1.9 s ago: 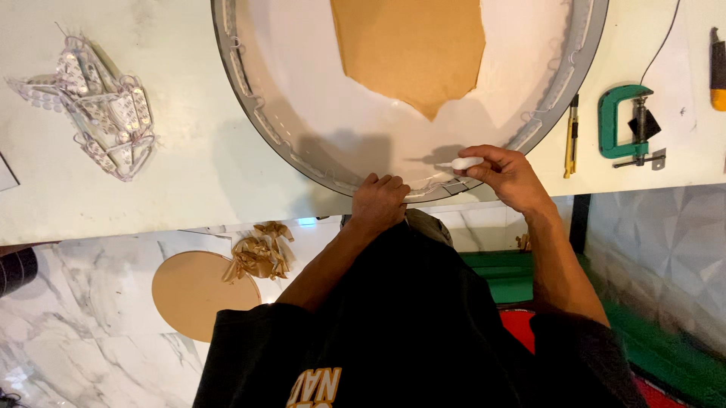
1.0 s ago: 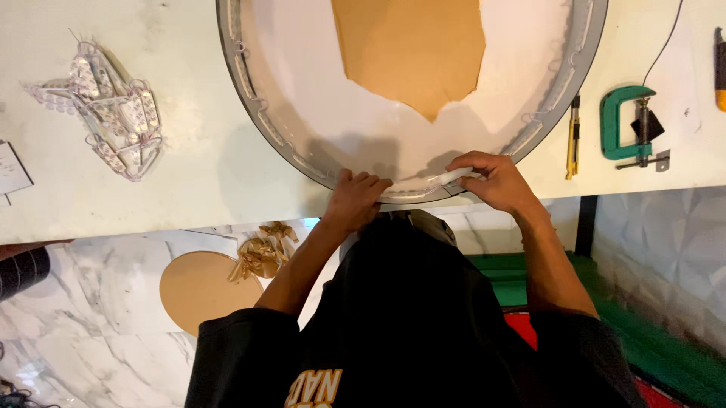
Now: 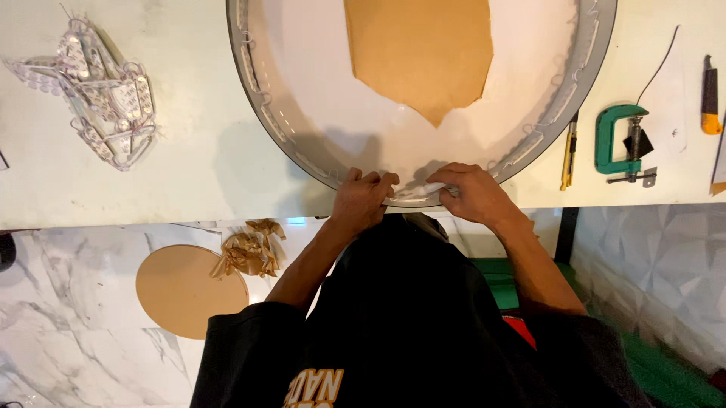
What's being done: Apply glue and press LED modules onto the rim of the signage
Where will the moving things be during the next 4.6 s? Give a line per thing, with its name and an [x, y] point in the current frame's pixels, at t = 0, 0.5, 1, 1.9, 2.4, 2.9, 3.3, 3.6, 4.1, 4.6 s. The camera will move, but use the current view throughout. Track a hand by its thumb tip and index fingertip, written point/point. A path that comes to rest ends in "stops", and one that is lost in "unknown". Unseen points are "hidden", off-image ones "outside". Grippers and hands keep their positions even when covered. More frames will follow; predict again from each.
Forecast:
small white glue bottle: [431, 188] [425, 189] [422, 190] [467, 171] [456, 167] [393, 178] [380, 181] [374, 181] stops
left hand: [381, 203]/[395, 183] [381, 203]/[393, 183] [381, 202]/[392, 185] [382, 202]/[395, 181] [333, 197]/[344, 177] [329, 186]/[340, 168] stops
right hand: [442, 191]/[429, 183] [436, 193]/[426, 187] [436, 193]/[427, 190] [470, 183]/[461, 163] [452, 176]/[452, 162] [398, 181]/[389, 171] [387, 185]/[379, 176] [386, 184]/[375, 177] stops

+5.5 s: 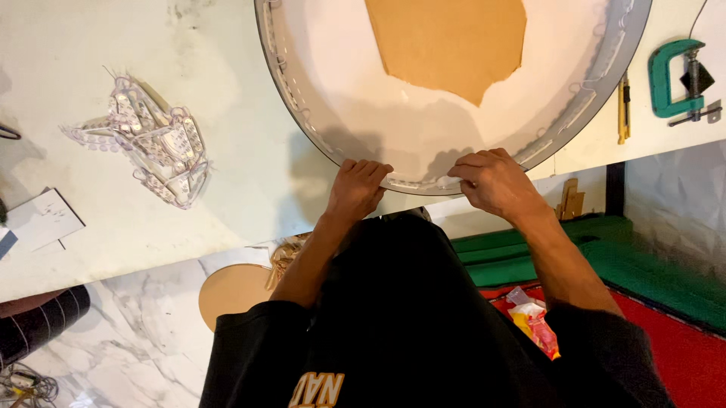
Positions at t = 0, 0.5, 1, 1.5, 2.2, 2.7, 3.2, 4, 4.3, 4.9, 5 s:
small white glue bottle: [450, 179] [473, 170] [483, 158] [449, 167] [444, 167] [445, 167] [458, 176] [481, 155] [477, 157] [479, 149] [478, 149]
round grey-rimmed signage: [450, 58] [450, 58] [450, 58] [450, 58] [450, 58] [450, 58] [455, 44] [434, 33] [437, 34] [443, 38] [443, 38]
left hand: [383, 186]/[390, 169] [385, 186]/[389, 169] [409, 189]/[405, 186] [405, 192]/[407, 184] [409, 188]/[410, 189] [408, 187]/[410, 188] [417, 191]/[420, 190] [436, 194]/[444, 180] stops
right hand: [465, 182]/[454, 177] [487, 176]/[475, 164] [477, 165]/[477, 149] [447, 174]/[439, 160] [446, 171]/[437, 158] [447, 172]/[439, 158] [457, 174]/[451, 164] [479, 152]/[475, 144] [476, 154]/[474, 146] [479, 146]/[476, 138] [479, 147]/[477, 139]

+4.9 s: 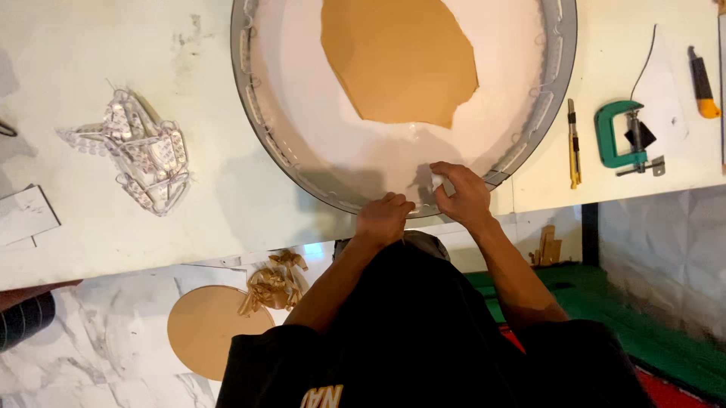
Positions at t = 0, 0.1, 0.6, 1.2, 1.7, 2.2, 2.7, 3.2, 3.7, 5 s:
small white glue bottle: [437, 181] [436, 181] [436, 179] [439, 175] [481, 150] [483, 147] [478, 151] [475, 151] [474, 151] [384, 201]
left hand: [405, 220]/[411, 210] [404, 221]/[410, 212] [403, 227]/[410, 212] [404, 222]/[410, 213] [404, 223]/[409, 214] [405, 217]/[412, 210] [405, 216]/[412, 211] [403, 218]/[412, 208] [355, 221]/[371, 187] [354, 213]/[354, 209]
right hand: [438, 179]/[434, 171] [437, 180]/[435, 172] [437, 177]/[434, 169] [439, 175]/[437, 166] [468, 156]/[478, 146] [471, 154]/[482, 140] [466, 157]/[476, 143] [465, 158]/[472, 144] [466, 158]/[472, 144] [393, 203]/[387, 195]

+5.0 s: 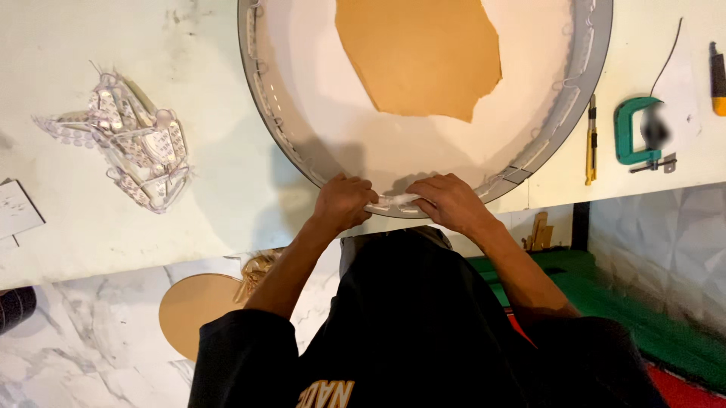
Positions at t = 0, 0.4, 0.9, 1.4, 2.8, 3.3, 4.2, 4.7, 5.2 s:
small white glue bottle: [405, 198] [396, 198] [390, 199] [391, 200] [417, 202] [417, 201] [392, 203] [462, 183] [570, 162]
left hand: [368, 209]/[369, 205] [368, 208]/[369, 206] [369, 207]/[368, 204] [370, 209]/[370, 205] [372, 206]/[370, 206] [370, 207]/[371, 206] [372, 207]/[372, 202] [371, 208]/[371, 205] [395, 221]/[394, 217]
right hand: [414, 201]/[408, 192] [405, 200]/[400, 194] [401, 198]/[396, 195] [405, 199]/[399, 197] [429, 204]/[422, 197] [430, 203]/[422, 196] [403, 205]/[397, 200] [468, 188]/[464, 174] [558, 164]/[576, 161]

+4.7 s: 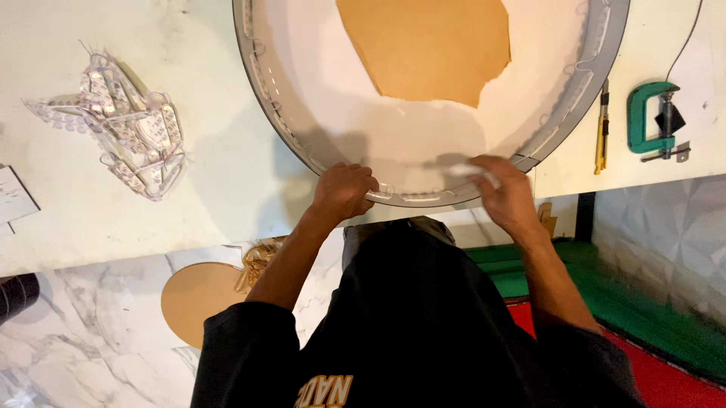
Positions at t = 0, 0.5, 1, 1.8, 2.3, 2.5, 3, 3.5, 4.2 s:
small white glue bottle: [466, 170] [581, 149] [608, 78] [477, 158] [410, 184] [403, 185] [392, 185] [389, 188] [419, 191]
round grey-rimmed signage: [430, 65] [430, 66] [408, 48] [413, 55] stops
left hand: [372, 196]/[372, 193] [396, 210]/[395, 205] [426, 202]/[428, 190] [365, 198]/[372, 190] [360, 197]/[369, 175] [362, 195]/[374, 169] stops
right hand: [473, 176]/[469, 161] [568, 151]/[588, 147] [598, 85]/[609, 77] [475, 164]/[480, 149] [419, 185]/[413, 177] [413, 187]/[407, 179] [407, 186]/[399, 181] [403, 186]/[397, 183] [431, 187]/[426, 185]

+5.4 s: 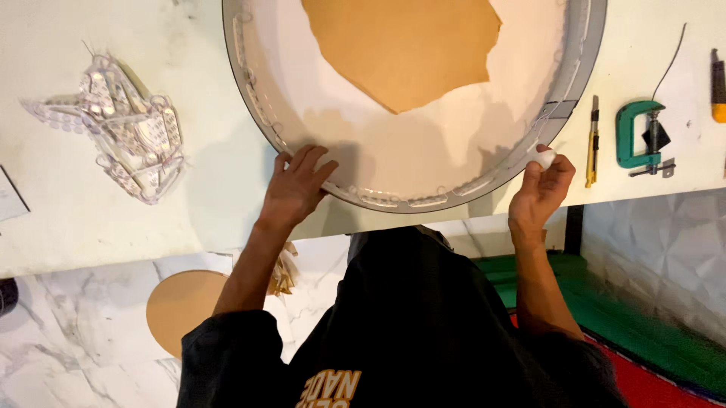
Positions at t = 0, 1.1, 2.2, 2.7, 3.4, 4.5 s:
small white glue bottle: [544, 159] [568, 125] [434, 187] [420, 206] [394, 205] [405, 208]
round grey-rimmed signage: [413, 68] [413, 66] [409, 83] stops
left hand: [321, 193]/[333, 166] [353, 198]/[346, 209] [366, 214]/[369, 205] [370, 214]/[372, 206] stops
right hand: [535, 162]/[548, 159] [555, 128]/[570, 126] [431, 195]/[434, 180] [425, 207]/[422, 200] [403, 206]/[398, 202] [417, 206]/[411, 204]

